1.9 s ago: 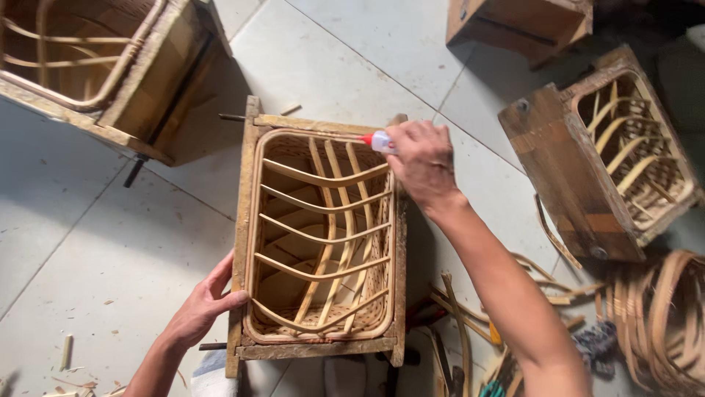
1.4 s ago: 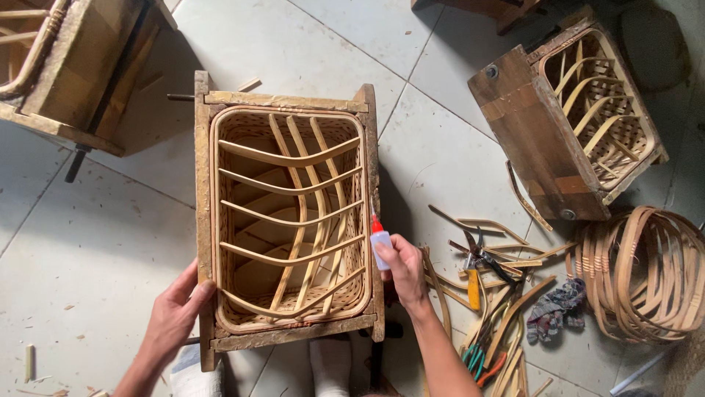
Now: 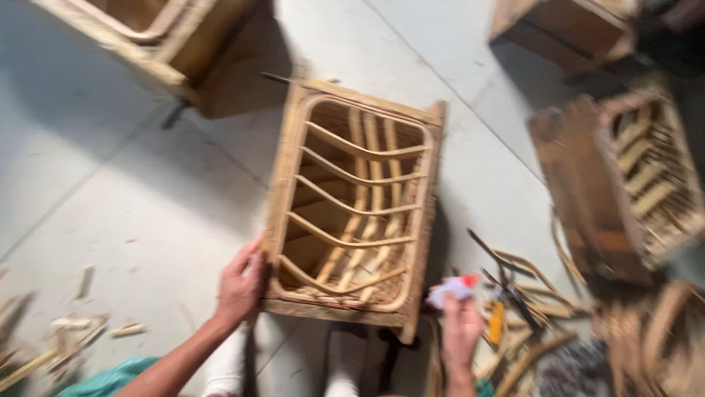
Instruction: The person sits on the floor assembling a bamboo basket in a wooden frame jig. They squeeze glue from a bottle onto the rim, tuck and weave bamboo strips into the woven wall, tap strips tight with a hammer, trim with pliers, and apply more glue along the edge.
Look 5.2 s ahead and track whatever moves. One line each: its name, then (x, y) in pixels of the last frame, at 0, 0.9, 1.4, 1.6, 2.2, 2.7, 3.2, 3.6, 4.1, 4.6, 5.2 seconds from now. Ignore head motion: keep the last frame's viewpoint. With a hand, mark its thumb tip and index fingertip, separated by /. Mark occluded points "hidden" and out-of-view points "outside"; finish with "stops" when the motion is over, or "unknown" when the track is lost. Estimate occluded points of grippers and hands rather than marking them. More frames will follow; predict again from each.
white glue bottle with red cap: (452, 291) (443, 227) stops
wooden jig with five-rib basket: (352, 207) (364, 219) (364, 219) (364, 219) (321, 218) (205, 158) (128, 119) stops
pale wooden jig with basket: (143, 39) outside outside outside stops
dark wooden jig with four-rib basket: (622, 182) (622, 182) (622, 182) (622, 182) (622, 182) (622, 182) (622, 182) (622, 182) (622, 182) (632, 167) (517, 160)
left hand: (261, 253)/(263, 235) (128, 16)/(82, 46) outside (308, 37)/outside (235, 146)/(220, 138) (62, 169)/(44, 174) (259, 235)/(246, 206) (228, 233)/(240, 219) unknown
right hand: (448, 293)/(448, 281) (440, 265)/(450, 253) (427, 289)/(444, 278) (416, 289)/(434, 279) (349, 295)/(358, 278) (286, 243)/(299, 205) (284, 236)/(287, 214) (376, 277)/(388, 254) (580, 130)/(624, 135) (564, 122)/(575, 149) (402, 172)/(414, 181)

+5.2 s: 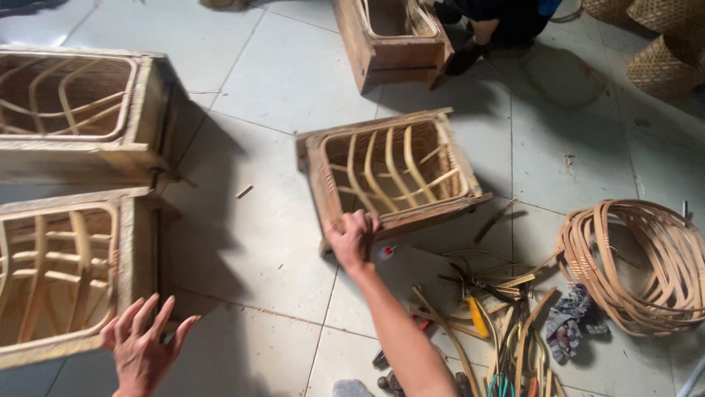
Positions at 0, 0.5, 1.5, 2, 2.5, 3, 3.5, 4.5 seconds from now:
dark wooden jig with four-rib basket: (391, 176) (315, 239) (302, 269) (296, 268) (299, 261) (303, 258) stops
dark-headed hammer: (391, 384) (391, 384) (402, 382) (442, 366) (406, 325) (368, 358) (328, 352) (269, 371)
left hand: (191, 319)/(171, 300) (274, 328)/(264, 287) (291, 364)/(295, 335) (296, 378)/(296, 345) (296, 379)/(292, 343) (259, 348)/(241, 316) (261, 341)/(246, 316) (222, 348)/(247, 326)
right hand: (329, 225)/(342, 226) (331, 339)/(341, 317) outside outside (415, 350)/(414, 353) (386, 378)/(383, 355) (348, 373)/(336, 345) (303, 383)/(291, 355)

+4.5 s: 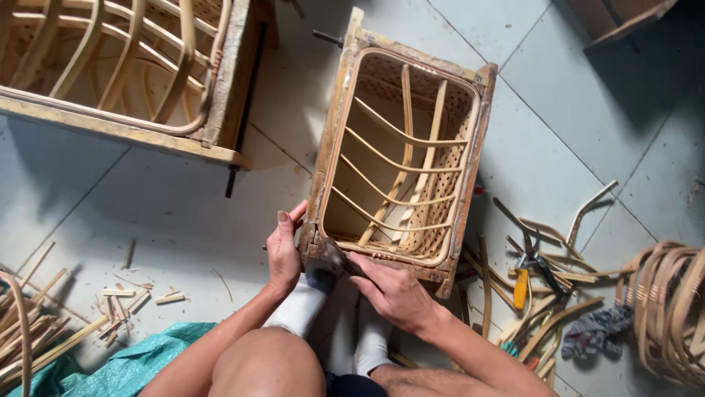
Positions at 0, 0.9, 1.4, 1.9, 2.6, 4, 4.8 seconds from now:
dark wooden jig with four-rib basket: (401, 163) (402, 162) (397, 164) (393, 171) (388, 174) (387, 167) (380, 167)
dark-headed hammer: (333, 259) (354, 132) (353, 82) (374, 42) (426, 50) (469, 223) (461, 242)
left hand: (282, 213)/(306, 202) (322, 217)/(312, 194) (323, 203)/(314, 178) (319, 206)/(309, 182) (311, 212)/(305, 185) (331, 271)/(347, 248) (304, 232)/(293, 199)
right hand: (358, 284)/(355, 253) (370, 154)/(364, 131) (365, 114)/(359, 95) (388, 62)/(385, 42) (432, 74)/(428, 90) (466, 249)/(462, 238) (461, 272)/(458, 255)

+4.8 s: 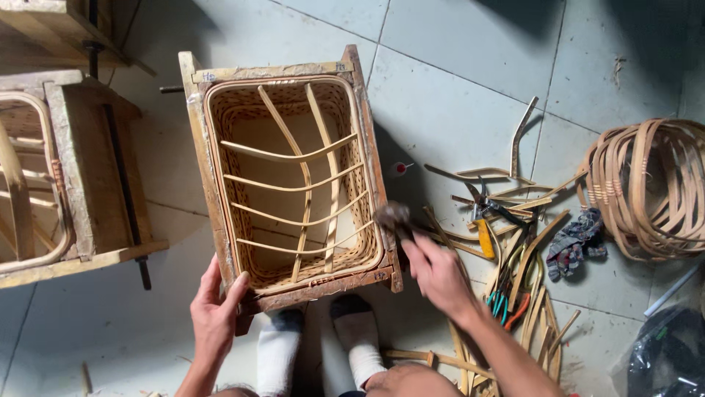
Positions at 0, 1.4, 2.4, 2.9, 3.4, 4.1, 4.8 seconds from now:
dark wooden jig with four-rib basket: (293, 184) (300, 175) (290, 207) (297, 211) (290, 231) (296, 229) (279, 221)
dark-headed hammer: (397, 224) (437, 291) (397, 322) stops
left hand: (244, 280)/(223, 251) (294, 295)/(283, 266) (253, 267)/(250, 251) (287, 109)/(298, 90) (282, 141)/(309, 116) (230, 139)/(244, 117) (199, 153)/(191, 130)
right hand: (409, 251)/(403, 235) (409, 322)/(410, 301) (415, 258)/(416, 242) (310, 115)/(308, 114) (316, 150)/(309, 137) (273, 161)/(280, 167) (417, 207)/(418, 196)

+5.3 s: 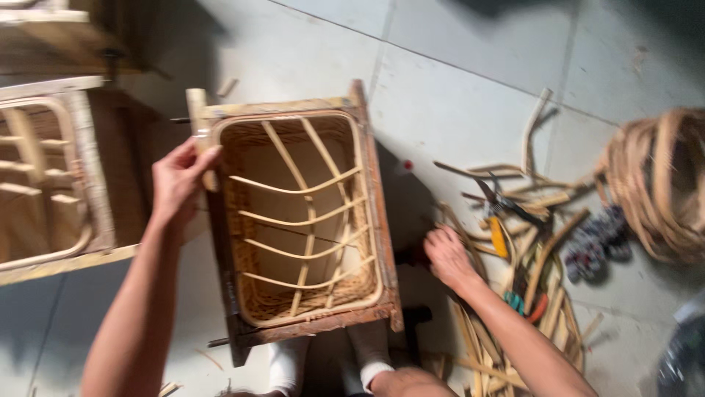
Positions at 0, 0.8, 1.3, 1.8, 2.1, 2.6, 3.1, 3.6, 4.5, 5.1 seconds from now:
dark wooden jig with four-rib basket: (297, 221) (306, 209) (308, 212) (304, 214) (309, 217) (306, 215) (309, 216) (312, 223) (311, 221) (318, 224)
red-handled pliers: (416, 256) (364, 176) (249, 150) (251, 155) (260, 149) (243, 141) (243, 139) (272, 149) (268, 152) (311, 156)
left hand: (217, 151)/(212, 133) (241, 206)/(224, 171) (244, 179)/(229, 161) (243, 178)/(228, 160) (260, 142)/(208, 107) (253, 138)/(211, 105) (254, 138)/(209, 105) (255, 115)/(259, 101) (259, 113)/(262, 107) (276, 112)/(279, 106)
right hand: (434, 260)/(430, 248) (389, 211)/(373, 188) (291, 167)/(297, 164) (298, 175)/(305, 176) (291, 165)/(287, 169) (275, 162)/(274, 165) (277, 159)/(283, 164) (296, 167)/(292, 169) (292, 169)/(294, 169) (332, 175)/(323, 178)

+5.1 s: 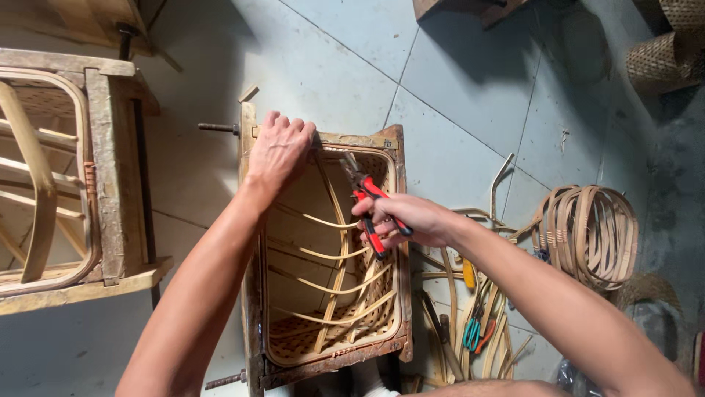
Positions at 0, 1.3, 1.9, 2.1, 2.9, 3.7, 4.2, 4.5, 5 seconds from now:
dark wooden jig with four-rib basket: (328, 254) (306, 258) (307, 257) (306, 258) (301, 248) (315, 241) (322, 239) (317, 231) (321, 226)
red-handled pliers: (369, 200) (381, 193) (386, 203) (389, 204) (423, 253) (430, 319) (428, 334) (417, 304) (400, 296)
left hand: (299, 136)/(302, 131) (326, 149)/(331, 141) (358, 157)/(365, 142) (361, 161)/(363, 143) (241, 342)/(219, 310) (284, 396)/(312, 350) (272, 359)/(255, 329) (249, 333)/(235, 304) (251, 314)/(240, 296)
right hand: (374, 215)/(353, 213) (385, 208)/(380, 211) (388, 213)/(376, 210) (389, 209)/(380, 213) (418, 274)/(435, 258) (426, 330)/(445, 306) (423, 347)/(438, 322) (412, 320)/(426, 300) (411, 295)/(407, 289)

